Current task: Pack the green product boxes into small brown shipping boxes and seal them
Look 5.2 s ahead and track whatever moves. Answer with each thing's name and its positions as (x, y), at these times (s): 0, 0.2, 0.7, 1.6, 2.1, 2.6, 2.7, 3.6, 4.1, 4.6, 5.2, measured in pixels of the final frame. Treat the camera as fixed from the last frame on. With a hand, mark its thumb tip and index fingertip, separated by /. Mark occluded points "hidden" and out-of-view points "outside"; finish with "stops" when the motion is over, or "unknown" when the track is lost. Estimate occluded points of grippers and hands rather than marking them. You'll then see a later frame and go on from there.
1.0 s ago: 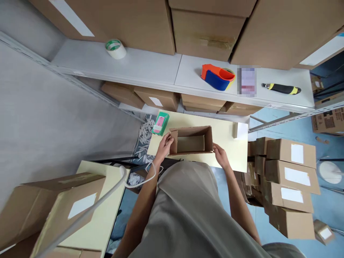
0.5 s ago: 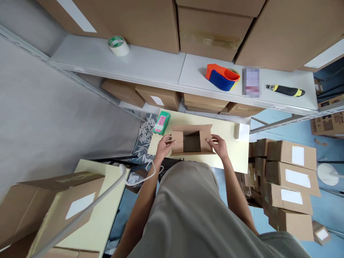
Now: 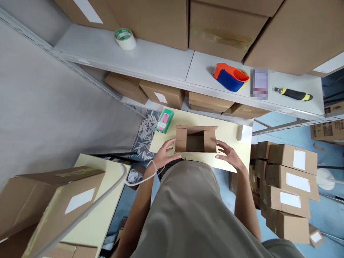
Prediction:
orange and blue tape dispenser: (231, 77) (231, 77) (231, 77) (231, 77) (231, 77) (231, 77) (231, 77) (200, 131) (192, 145) (193, 152) (203, 131)
left hand: (179, 153)/(176, 139) (178, 142)/(170, 129) (178, 141)/(180, 137) (178, 140)/(182, 137) (178, 135)/(179, 133) (181, 130)/(173, 120) (184, 125)/(179, 113) (194, 143)/(190, 140) (180, 143)/(182, 140) (187, 142)/(184, 143) (171, 123)/(171, 126)
right hand: (215, 153)/(215, 141) (214, 142)/(218, 134) (213, 142)/(212, 138) (214, 138)/(203, 140) unknown

